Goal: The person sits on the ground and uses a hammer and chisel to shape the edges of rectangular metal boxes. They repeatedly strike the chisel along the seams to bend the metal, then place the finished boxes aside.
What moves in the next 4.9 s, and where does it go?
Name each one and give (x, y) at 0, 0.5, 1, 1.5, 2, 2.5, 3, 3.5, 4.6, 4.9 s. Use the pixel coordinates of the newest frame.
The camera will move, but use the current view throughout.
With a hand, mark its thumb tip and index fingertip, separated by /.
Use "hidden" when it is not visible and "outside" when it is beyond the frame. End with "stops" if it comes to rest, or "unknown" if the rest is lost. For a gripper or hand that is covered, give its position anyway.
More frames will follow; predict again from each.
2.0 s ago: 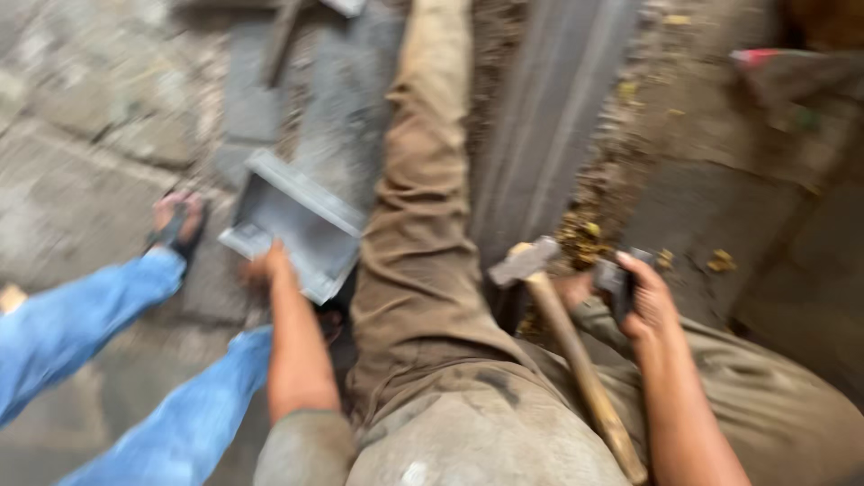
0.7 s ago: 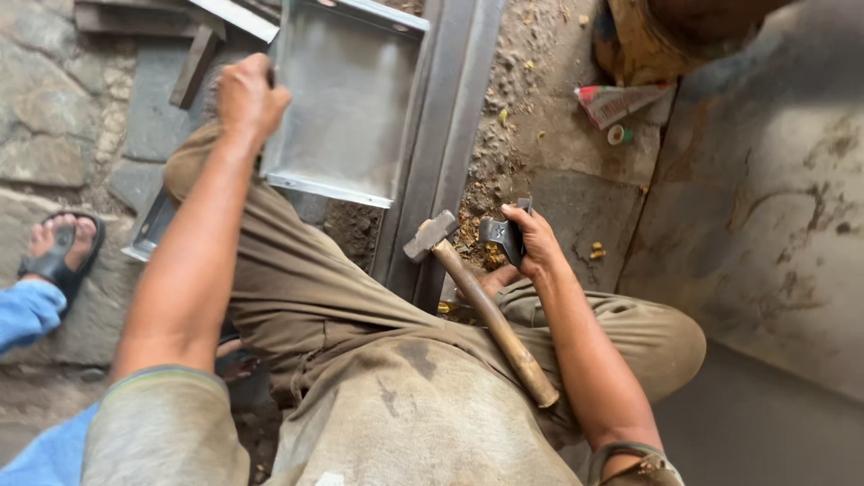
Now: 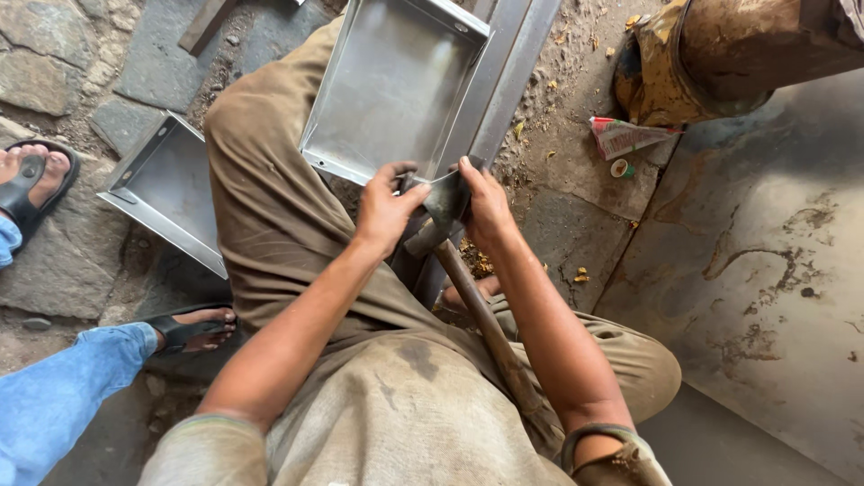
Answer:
wooden-handled hammer: (483, 319) (483, 319) (537, 174) (516, 130) (526, 43) (502, 210) (485, 323) (484, 326) (591, 148) (492, 166)
wide flat steel chisel: (432, 196) (426, 159) (425, 167) (431, 167) (449, 95) (455, 64) (428, 78) (365, 125) (424, 157) (420, 163)
small dark metal angle piece: (467, 182) (478, 177) (478, 177) (478, 177) (478, 177) (478, 177) (478, 177) (497, 153) hidden hidden
left hand: (431, 187)/(414, 163) (417, 155)/(413, 136) (427, 172)/(407, 141) (438, 167)/(407, 138) (462, 96)/(441, 88) (471, 63)/(450, 59) (436, 72)/(413, 63) (365, 121)/(347, 117) (435, 166)/(415, 163) (435, 166)/(417, 162)
right hand: (470, 157)/(459, 167) (471, 230)/(497, 237) (558, 196)/(569, 190) (511, 137)/(503, 105) (529, 71)/(531, 43) unknown

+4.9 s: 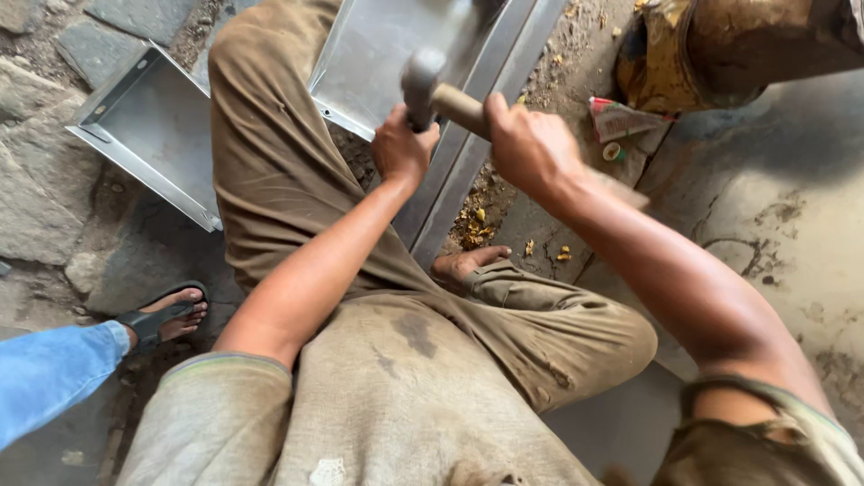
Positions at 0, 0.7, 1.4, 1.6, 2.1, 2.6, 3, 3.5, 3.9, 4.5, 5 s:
sheet metal box: (400, 57) (400, 57) (400, 57) (400, 57) (400, 57) (400, 57) (400, 57) (400, 57) (523, 68) (434, 39) (411, 63)
wooden-handled hammer: (499, 128) (467, 290) (467, 290) (461, 291) (487, 246) (517, 192) (545, 142) (469, 300) stops
wide flat steel chisel: (421, 121) (379, 80) (454, 14) (460, 11) (460, 14) (466, 15) (462, 12) (472, 54) (480, 84) (350, 24) outside
small dark metal angle piece: hidden hidden (471, 43) (471, 43) (471, 43) (471, 43) (471, 43) (497, 92) (519, 133) (364, 84) (332, 75)
left hand: (436, 126)/(418, 120) (385, 84)/(365, 80) (467, 15)/(442, 12) (476, 16)/(455, 15) (479, 18)/(460, 24) (484, 21)/(466, 25) (479, 9)/(466, 5) (473, 57)/(470, 51) (487, 121)/(479, 123) (366, 34)/(351, 3) (354, 4)/outside
right hand: (493, 129)/(504, 107) (430, 102)/(442, 85) (491, 125)/(517, 90) (434, 279)/(445, 247) unknown

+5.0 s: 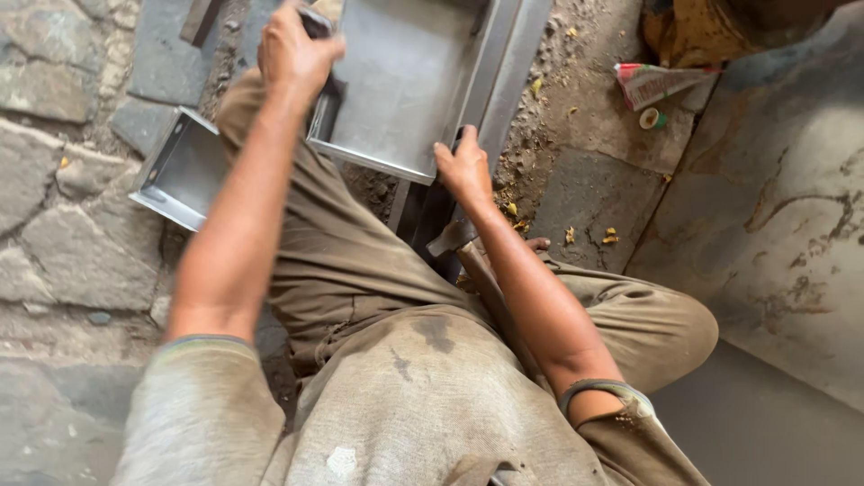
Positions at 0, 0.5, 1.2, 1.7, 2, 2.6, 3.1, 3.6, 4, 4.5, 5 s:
wooden-handled hammer: (489, 297) (489, 297) (484, 91) (573, 5) (519, 3) outside outside (479, 290) (491, 299) (491, 299) (568, 161)
wide flat steel chisel: (319, 34) (436, 126) (433, 121) (451, 67) (449, 66) (453, 20) (458, 22) (342, 101) (258, 185) (411, 107) (431, 119)
small dark metal angle piece: (328, 108) (331, 111) (331, 111) (331, 111) (331, 111) (331, 111) (331, 111) (332, 117) (333, 122) (476, 122) (474, 89)
left hand: (340, 34)/(311, 18) (430, 128)/(419, 110) (436, 130)/(422, 124) (454, 84)/(441, 82) (456, 75)/(440, 76) (463, 30)/(448, 31) (468, 31)/(452, 36) (336, 120)/(320, 113) (248, 189)/(232, 192) (414, 116)/(395, 106) (439, 127)/(424, 128)
right hand: (437, 142)/(461, 132) (490, 240)/(506, 222) outside outside (550, 24)/outside outside outside (465, 283)/(481, 249) (346, 112)/(344, 108) (484, 143)/(475, 138) (567, 184)/(585, 163)

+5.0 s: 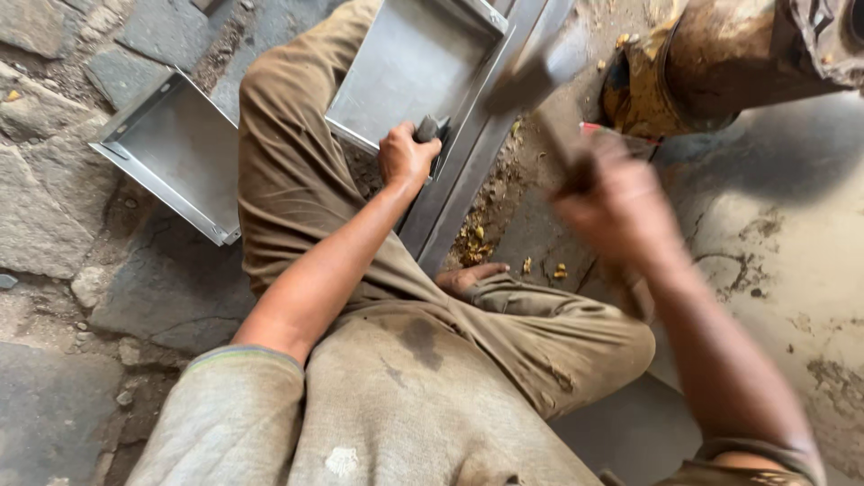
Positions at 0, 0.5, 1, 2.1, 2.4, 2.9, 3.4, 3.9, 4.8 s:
wooden-handled hammer: (578, 162) (522, 166) (480, 307) (472, 295) (469, 303) (467, 303) (466, 301) (467, 302) hidden
wide flat steel chisel: (431, 131) (432, 134) (381, 108) (436, 63) (462, 36) (445, 65) (466, 53) (459, 50) (463, 46)
small dark metal angle piece: (481, 108) (487, 75) (495, 34) stops
left hand: (437, 139)/(422, 138) (441, 145)/(425, 139) (383, 117)/(366, 123) (447, 67)/(429, 67) (466, 43)/(445, 40) (447, 65)/(434, 65) (468, 69)/(461, 52) (468, 54)/(449, 37) (480, 46)/(460, 56)
right hand: (560, 194)/(577, 177) (513, 190)/(521, 153) (467, 162)/(476, 137) (448, 287)/(467, 266) (430, 289)/(445, 265) (427, 287)/(442, 264) stops

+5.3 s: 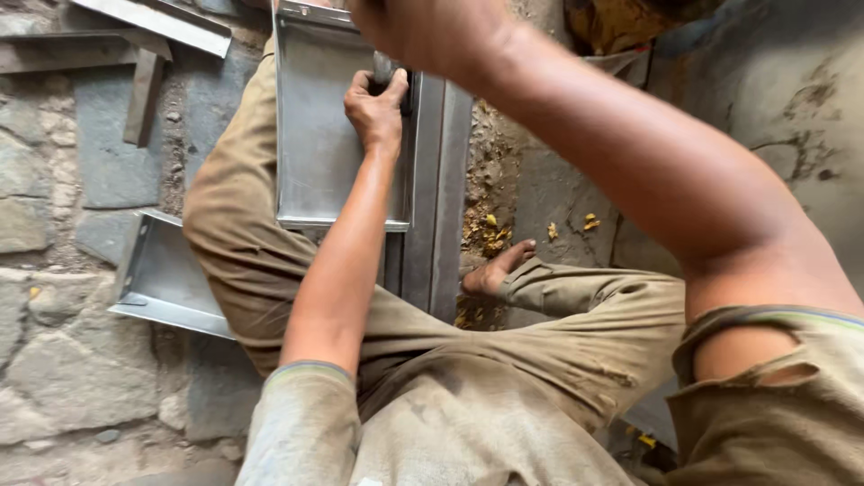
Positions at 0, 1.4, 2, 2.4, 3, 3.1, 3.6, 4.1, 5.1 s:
sheet metal box: (346, 121) (290, 146) (294, 158) (326, 174) (312, 167) (311, 174) (297, 189) stops
wooden-handled hammer: hidden (487, 338) (487, 338) (487, 338) (487, 338) (487, 338) (487, 338) (487, 329) (506, 201)
wide flat steel chisel: (386, 70) (293, 241) (291, 249) (309, 248) (313, 245) (323, 258) (280, 278) (391, 190) (391, 144)
small dark metal angle piece: (406, 94) (234, 108) (231, 130) (230, 138) (229, 152) (229, 152) (286, 197) (266, 241) (266, 241)
left hand: (404, 55)/(391, 70) (275, 202)/(273, 208) (284, 220)/(281, 223) (300, 216)/(304, 219) (311, 218)/(301, 232) (318, 234)/(305, 233) (261, 279)/(244, 272) (395, 197)/(380, 187) (393, 155)/(360, 136)
right hand: (403, 33)/(395, 2) (394, 175)/(399, 171) (403, 200)/(410, 187) (417, 192)/(423, 191) (338, 156)/(333, 155) (280, 146)/(249, 127) (290, 184)/(302, 172) (465, 318)/(470, 278) (505, 148)/(507, 129)

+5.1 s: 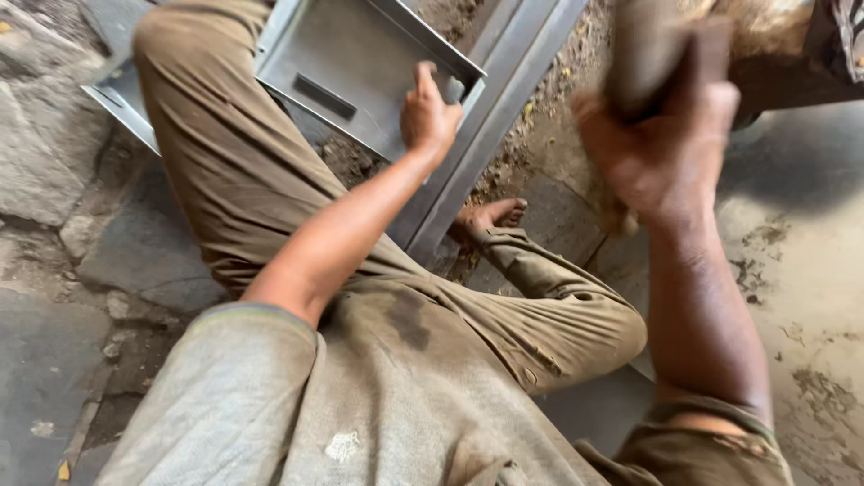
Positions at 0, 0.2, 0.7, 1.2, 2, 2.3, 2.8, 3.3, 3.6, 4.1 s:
wooden-handled hammer: (641, 74) (545, 94) (462, 269) (480, 252) (513, 222) (772, 3) (594, 125) (563, 195) (593, 164) (506, 146)
wide flat steel chisel: (451, 92) (450, 96) (395, 86) (210, 148) (436, 91) (443, 94) (440, 93) (432, 145) (423, 125) (417, 123)
small dark metal angle piece: (325, 97) (325, 97) (325, 97) (318, 81) hidden hidden hidden hidden hidden hidden
left hand: (447, 104)/(430, 69) (451, 107)/(429, 76) (397, 102)/(381, 77) (192, 152)/(163, 134) (449, 99)/(433, 95) (456, 101)/(438, 103) (453, 99)/(439, 97) (434, 164)/(427, 150) (425, 135)/(405, 107) (425, 138)/(390, 120)
right hand: (601, 91)/(607, 78) (528, 105)/(539, 83) (438, 269)/(453, 254) (333, 95)/(339, 110) (495, 239)/(509, 223) (645, 47)/outside (569, 165)/(584, 134) (532, 222)/(546, 194) (538, 194)/(567, 170) (498, 133)/(503, 113)

